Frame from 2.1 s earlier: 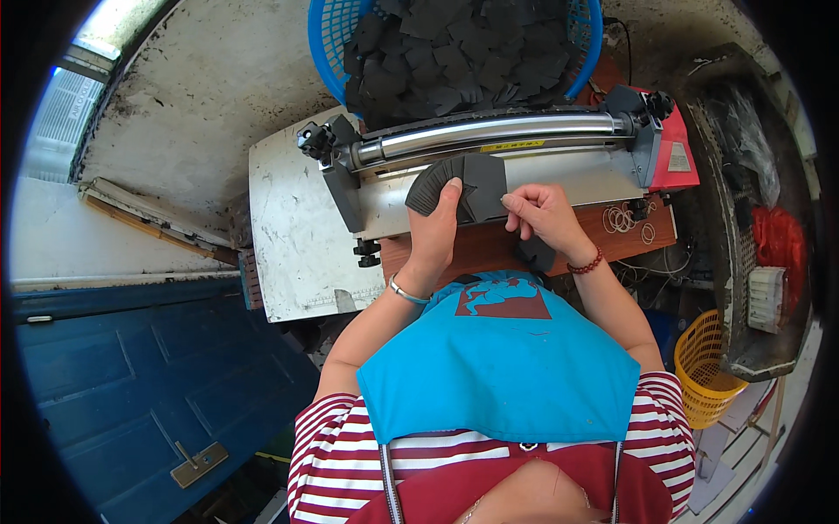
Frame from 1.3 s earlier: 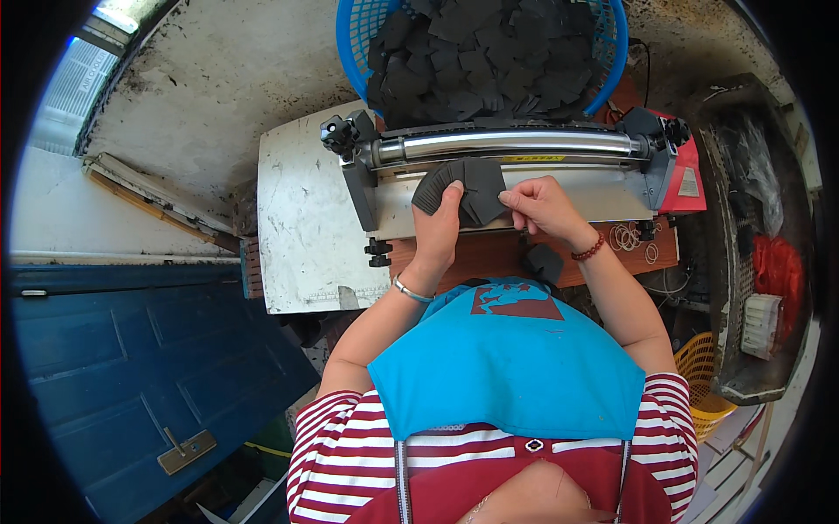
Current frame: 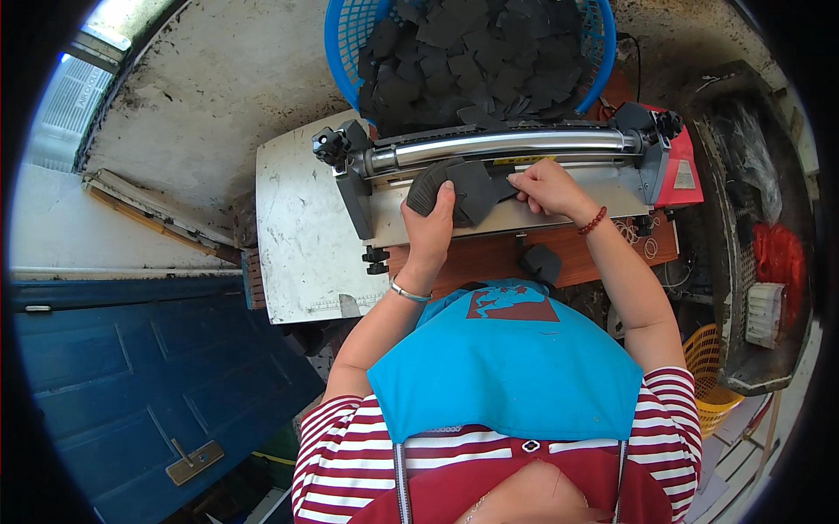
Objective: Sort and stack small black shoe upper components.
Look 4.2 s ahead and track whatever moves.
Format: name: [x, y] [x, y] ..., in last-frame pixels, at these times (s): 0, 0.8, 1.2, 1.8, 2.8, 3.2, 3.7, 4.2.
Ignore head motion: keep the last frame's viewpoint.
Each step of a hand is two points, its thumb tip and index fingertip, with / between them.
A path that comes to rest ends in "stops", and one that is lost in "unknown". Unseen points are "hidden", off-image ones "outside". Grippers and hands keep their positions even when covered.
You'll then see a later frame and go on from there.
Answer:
left hand: [449, 183]/[451, 173] [439, 183]/[449, 174] [466, 183]/[476, 175] [459, 185]/[469, 176] [460, 182]/[468, 172] [475, 183]/[479, 170] stops
right hand: [510, 184]/[524, 204] [525, 198]/[534, 216] [500, 191]/[510, 214] [517, 175]/[529, 199] [510, 193]/[525, 214] [505, 183]/[517, 204] [520, 176]/[533, 199] [523, 177]/[537, 200]

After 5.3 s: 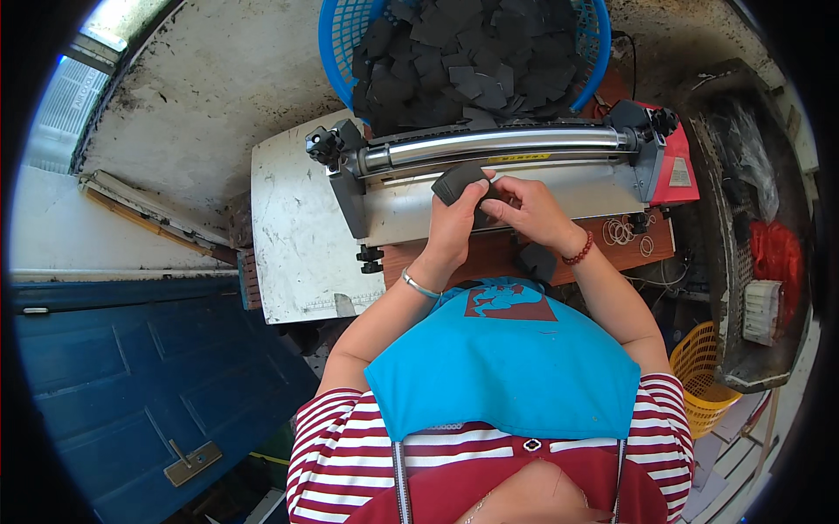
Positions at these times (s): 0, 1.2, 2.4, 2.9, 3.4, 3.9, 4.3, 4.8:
stack of black shoe pieces: [467, 190] [486, 183] [466, 181] [452, 184] [449, 187] [468, 183] [461, 185] [478, 190]
left hand: [480, 183]/[487, 174] [476, 179]/[483, 180] [450, 178]/[464, 185] [439, 178]/[452, 186] [436, 181]/[450, 189] [451, 179]/[465, 187] [448, 180]/[462, 188] [461, 185]/[477, 192]
right hand: [487, 200]/[493, 203] [520, 188]/[516, 208] [503, 183]/[514, 205] [515, 167]/[523, 196] [499, 169]/[505, 190] [501, 176]/[510, 198] [524, 177]/[538, 196] [510, 187]/[520, 204]

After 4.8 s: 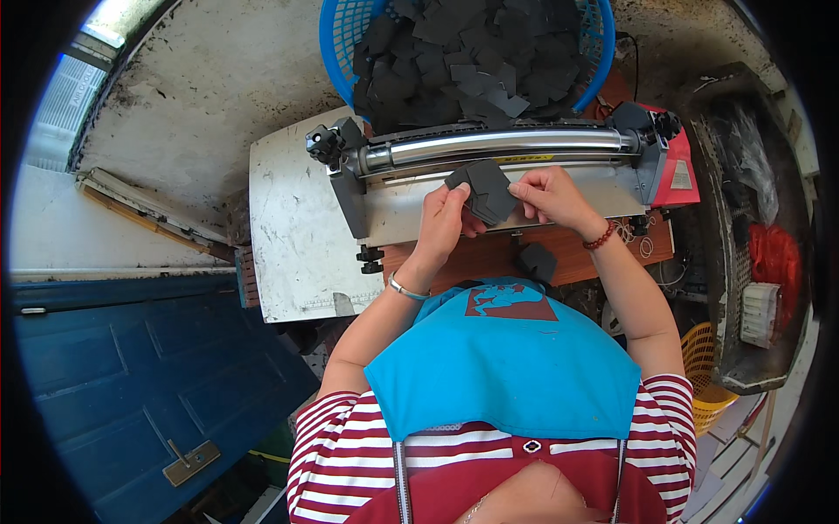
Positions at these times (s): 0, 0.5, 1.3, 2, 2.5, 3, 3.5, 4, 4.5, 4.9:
stack of black shoe pieces: [480, 191] [482, 189] [499, 197] [490, 212] [481, 220] hidden hidden hidden hidden hidden
stack of black shoe pieces: [535, 262] [535, 262] [535, 262] [535, 262] [535, 262] [535, 262] [533, 262] [550, 268] [555, 246] [548, 232]
left hand: [464, 186]/[479, 193] [469, 180]/[479, 196] [480, 190]/[487, 210] [472, 212]/[485, 227] [462, 215]/[477, 228] [513, 278]/[517, 276] [526, 287]/[525, 283] [542, 271]/[542, 274] [551, 251]/[539, 246] [554, 229]/[558, 224]
right hand: [512, 188]/[522, 206] [507, 183]/[517, 203] [510, 184]/[524, 202] [526, 152]/[535, 173] [501, 218]/[514, 237] [546, 212]/[547, 227] [542, 272]/[550, 256] [558, 280]/[559, 264] [565, 262]/[564, 240] [563, 240]/[550, 232]

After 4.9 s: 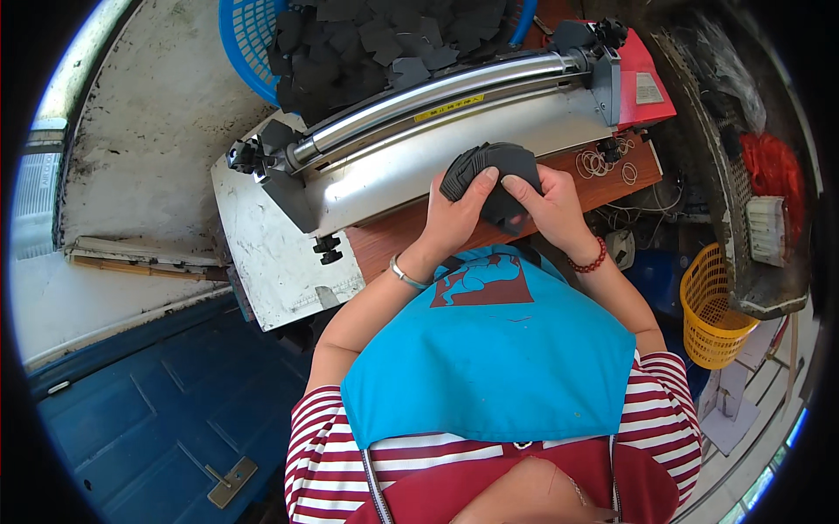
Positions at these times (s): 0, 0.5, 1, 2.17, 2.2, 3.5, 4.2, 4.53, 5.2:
stack of black shoe pieces: [492, 178] [440, 160] [425, 162] [385, 166] [385, 166] [389, 161] [397, 154] stops
left hand: [494, 174]/[502, 167] [433, 160]/[443, 148] [418, 159]/[422, 153] [380, 160]/[388, 150] [380, 160]/[388, 150] [386, 158]/[387, 147] [395, 150]/[398, 144] stops
right hand: [508, 184]/[495, 177] [488, 165]/[489, 164] [475, 164]/[479, 170] [451, 121]/[469, 138] [446, 129]/[464, 145] [439, 160]/[454, 177] [448, 126]/[465, 150] [461, 140]/[480, 158] [447, 128]/[468, 152]

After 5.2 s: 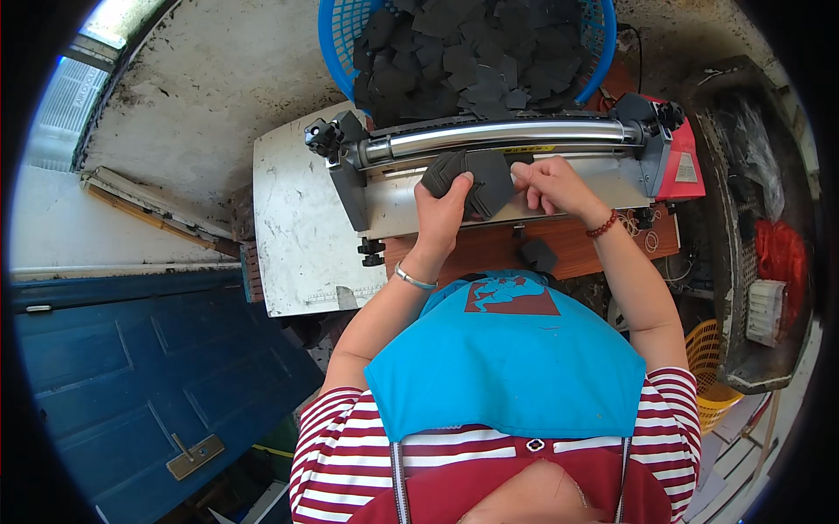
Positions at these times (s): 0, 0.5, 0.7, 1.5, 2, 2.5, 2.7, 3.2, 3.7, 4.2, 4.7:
stack of black shoe pieces: [468, 181] [465, 183] [466, 185] [466, 180] [470, 178] [464, 180] [471, 180] [473, 182] [495, 192] [494, 185] [484, 180]
left hand: [468, 175]/[469, 169] [471, 178]/[471, 168] [467, 179]/[464, 167] [466, 170]/[474, 166] [478, 172]/[482, 167] [469, 170]/[473, 171] [476, 172]/[477, 168] [482, 169]/[489, 164] [491, 178]/[505, 174] [487, 166]/[494, 174] [467, 168]/[483, 176]
right hand: [516, 167]/[527, 194] [513, 188]/[527, 208] [516, 187]/[530, 209] [525, 166]/[537, 188] [533, 166]/[548, 190] [529, 181]/[543, 202] [525, 171]/[541, 192] [526, 159]/[538, 183] [515, 188]/[505, 201] [519, 192]/[526, 212] [528, 167]/[538, 193]

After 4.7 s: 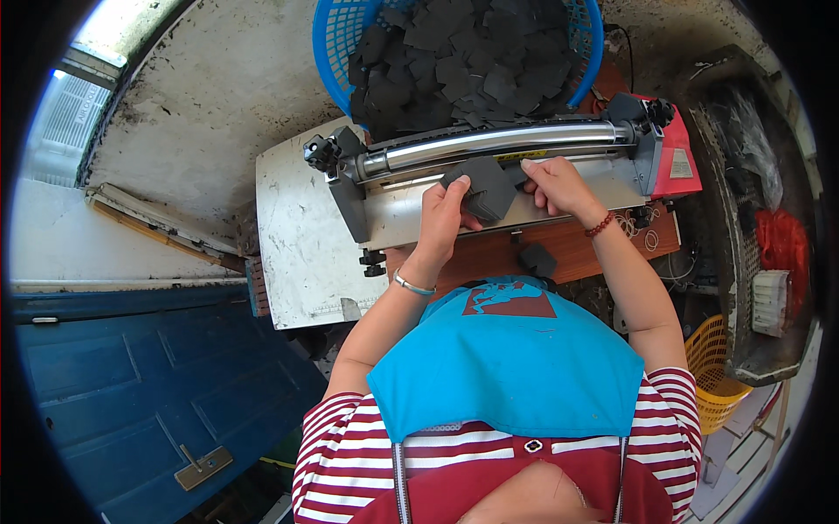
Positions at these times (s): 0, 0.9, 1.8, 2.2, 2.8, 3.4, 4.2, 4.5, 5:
single black shoe piece: hidden hidden hidden hidden hidden hidden [519, 194] [509, 172] hidden
left hand: [461, 177]/[478, 184] [465, 181]/[475, 187] [473, 181]/[488, 186] [475, 180]/[481, 191] [474, 186]/[480, 191] [476, 189]/[480, 189] [460, 181]/[467, 191] stops
right hand: [522, 174]/[533, 198] [520, 172]/[531, 196] [509, 191]/[511, 210] [515, 191]/[522, 216] unknown

